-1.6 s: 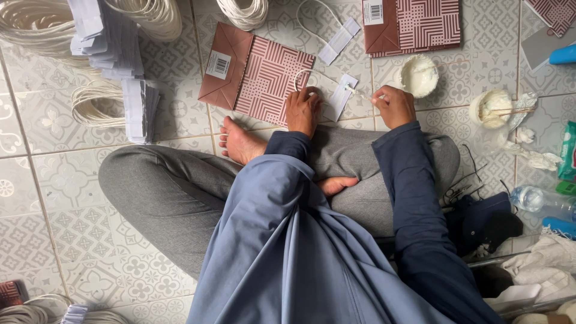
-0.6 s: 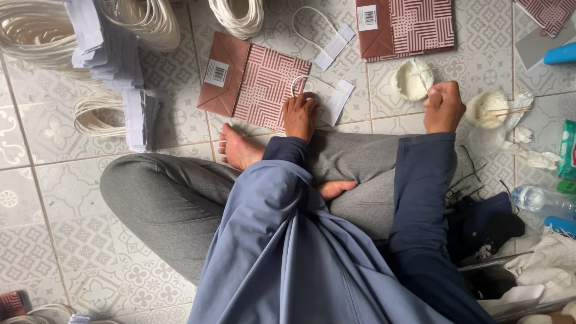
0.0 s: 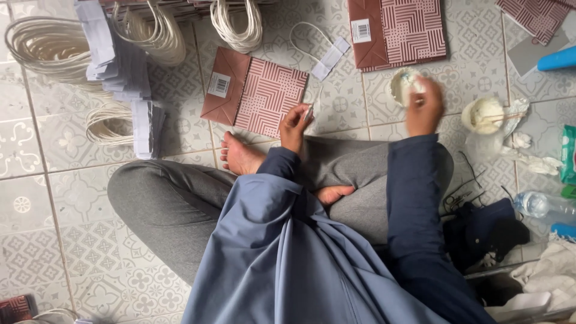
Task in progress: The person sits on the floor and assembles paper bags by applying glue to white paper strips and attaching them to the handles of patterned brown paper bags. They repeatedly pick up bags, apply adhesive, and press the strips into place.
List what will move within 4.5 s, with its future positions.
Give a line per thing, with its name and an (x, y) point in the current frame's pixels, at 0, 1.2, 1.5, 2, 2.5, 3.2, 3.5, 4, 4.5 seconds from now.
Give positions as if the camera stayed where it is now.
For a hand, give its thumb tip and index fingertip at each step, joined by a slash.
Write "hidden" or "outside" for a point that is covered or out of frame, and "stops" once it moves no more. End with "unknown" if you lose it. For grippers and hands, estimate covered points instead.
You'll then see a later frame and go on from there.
white cord handle with paper strip: (312, 104) (326, 116) (333, 107) (315, 114) (308, 106) (306, 116) stops
left hand: (311, 112)/(309, 107) (281, 107)/(277, 100) (291, 113)/(287, 105) (279, 102)/(278, 100) (279, 105)/(277, 106) (288, 111)/(286, 111) stops
right hand: (412, 90)/(418, 76) (330, 103)/(328, 99) (345, 97)/(343, 93) (320, 103)/(319, 99) (315, 93)/(313, 89) (306, 104)/(305, 101) stops

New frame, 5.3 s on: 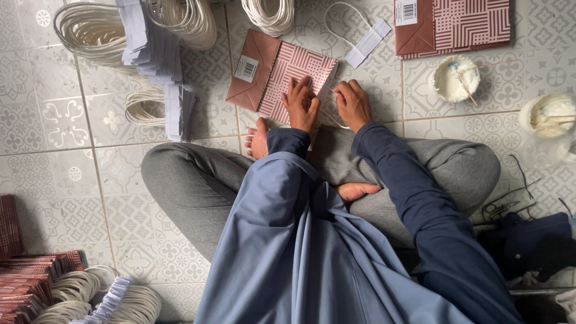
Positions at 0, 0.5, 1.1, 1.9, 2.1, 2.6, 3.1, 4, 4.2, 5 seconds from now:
patterned brown paper bag: (281, 78) (281, 78) (282, 79) (279, 79) (279, 79) (279, 79) (277, 78) (260, 80) (261, 79) (253, 82)
white cord handle with paper strip: (334, 108) (334, 108) (335, 108) (339, 110) (341, 95) (337, 107) (338, 118) (322, 106) (324, 106) (302, 92)
white cord handle with paper strip: (357, 34) (357, 34) (357, 34) (357, 34) (357, 34) (357, 34) (357, 34) (350, 38) (350, 44) (357, 92)
left hand: (317, 100)/(315, 99) (317, 100)/(315, 99) (324, 105)/(323, 83) (329, 83)/(330, 62) (331, 82)/(331, 61) (332, 83)/(329, 62) (314, 79)/(307, 60) (301, 123)/(303, 94) (306, 114)/(305, 110) (287, 112)/(285, 100)
right hand: (338, 94)/(337, 92) (339, 94)/(337, 92) (338, 94)/(337, 93) (341, 105)/(336, 91) (349, 83)/(345, 74) (333, 64)/(321, 51) (330, 68)/(329, 59) (355, 31)/(360, 9) (347, 11)/(348, 17) (369, 90)/(364, 76)

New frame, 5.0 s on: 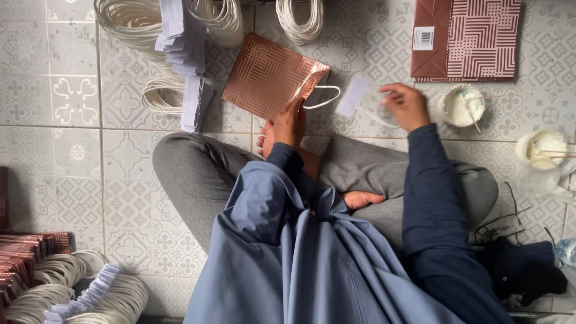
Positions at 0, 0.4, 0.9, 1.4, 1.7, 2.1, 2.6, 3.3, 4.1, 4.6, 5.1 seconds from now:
white cord handle with paper strip: (321, 95) (324, 96) (327, 97) (329, 97) (329, 98) (332, 100) (334, 101) (341, 106) (342, 113) (338, 123) (335, 114)
white cord handle with paper strip: (371, 103) (334, 107) (328, 113) (328, 113) (328, 113) (328, 114) (330, 114) (334, 116) (340, 119) (335, 130) (334, 119)
left hand: (303, 112)/(303, 101) (305, 113)/(308, 101) (306, 113)/(308, 102) (309, 113)/(311, 102) (309, 111)/(309, 103) (310, 111)/(310, 104) (312, 112)/(311, 103) (329, 76)/(327, 67) (349, 79)/(344, 59) stops
right hand: (384, 101)/(382, 88) (351, 99)/(346, 94) (340, 101)/(334, 100) (341, 100)/(333, 101) (340, 101)/(334, 102) (341, 101)/(335, 102) (342, 101)/(335, 101) (339, 98)/(346, 106) (367, 104)/(356, 102) (338, 127)/(340, 123) (343, 105)/(343, 99)

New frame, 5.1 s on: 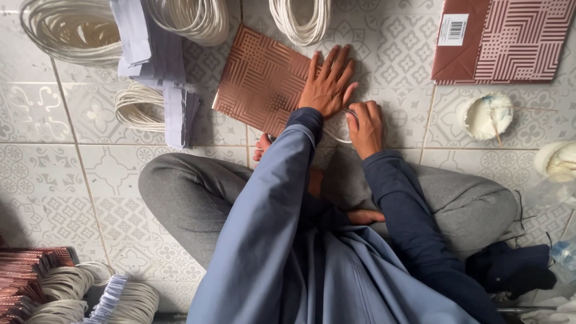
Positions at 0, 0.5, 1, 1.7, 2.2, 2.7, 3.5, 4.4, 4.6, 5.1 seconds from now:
patterned brown paper bag: (272, 84) (272, 84) (272, 85) (276, 94) outside outside outside stops
patterned brown paper bag: (500, 39) (500, 39) (500, 39) (500, 39) (500, 39) (500, 39) (499, 30) (335, 105) (304, 93) (298, 96)
white cord handle with paper strip: (340, 126) (345, 128) (343, 133) (358, 169) (307, 15) (302, 15) hidden hidden hidden hidden
white cord handle with paper strip: (338, 131) (343, 133) (342, 137) (356, 173) (307, 20) (303, 19) hidden hidden hidden hidden
left hand: (357, 84)/(353, 59) (343, 98)/(341, 71) (337, 97)/(332, 69) (302, 148)/(263, 134) outside outside (428, 69)/(421, 53) (284, 134)/(274, 111) (257, 114)/(245, 97) (154, 136)/(147, 134)
right hand: (349, 114)/(350, 109) (351, 113)/(351, 112) (341, 66)/(336, 53) (350, 98)/(350, 89) outside outside (547, 67)/(543, 68) (393, 140)/(397, 107) (344, 137)/(356, 106) (278, 144)/(262, 138)

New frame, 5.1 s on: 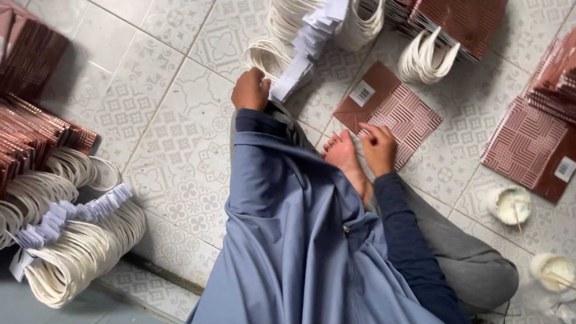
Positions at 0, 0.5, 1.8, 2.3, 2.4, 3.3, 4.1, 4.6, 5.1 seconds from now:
thin wooden glue stick: (517, 216) (517, 216) (517, 216) (517, 216) (517, 216) (530, 213) (534, 209) (484, 173) (455, 164)
white cord handle with paper strip: hidden hidden (322, 76) (407, 147) (397, 148) (402, 157) (415, 147) stops
white cord handle with paper strip: hidden hidden (327, 72) (448, 155) (454, 161) (455, 166) stops
left hand: (268, 80)/(262, 77) (272, 68)/(257, 53) (295, 60)/(290, 57) (387, 131)/(384, 129) (382, 131)/(378, 128) (400, 162)/(396, 158) (410, 151)/(406, 153) (408, 148)/(408, 150) (403, 147)/(407, 149)
right hand: (365, 135)/(360, 123) (305, 71)/(316, 57) (353, 82)/(362, 66) (482, 171)/(489, 160) (490, 178)/(493, 166) (529, 218)/(538, 216) (545, 217)/(549, 211) (503, 183)/(503, 181) (461, 168)/(462, 163)

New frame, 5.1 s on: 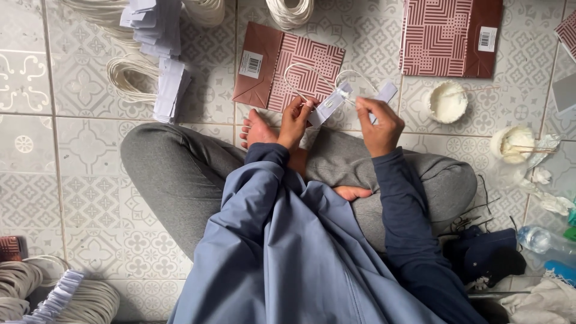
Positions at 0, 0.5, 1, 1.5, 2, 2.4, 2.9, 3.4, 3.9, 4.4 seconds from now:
thin wooden glue stick: (352, 100) (344, 107) (328, 123) (357, 96) (353, 101) (326, 127) (318, 128) (335, 108) (361, 91) (461, 93)
white cord handle with paper strip: (318, 94) (320, 93) (318, 92) (319, 94) (317, 93) (317, 92) (316, 92) (315, 91) (313, 90) (358, 34)
left hand: (310, 101)/(315, 101) (310, 101)/(315, 101) (309, 101)/(314, 101) (309, 100)/(315, 100) (309, 100)/(315, 101) (307, 100)/(312, 100) (307, 99)/(313, 98) (307, 99)/(314, 98) (307, 98)/(311, 96) (354, 40)/(357, 39)
right hand: (359, 101)/(357, 97) (353, 108)/(351, 106) (333, 125)/(330, 124) (366, 102)/(364, 98) (362, 102)/(358, 101) (330, 129)/(325, 127) (324, 133)/(320, 132) (344, 113)/(339, 111) (370, 100)/(368, 98) (479, 97)/(476, 88)

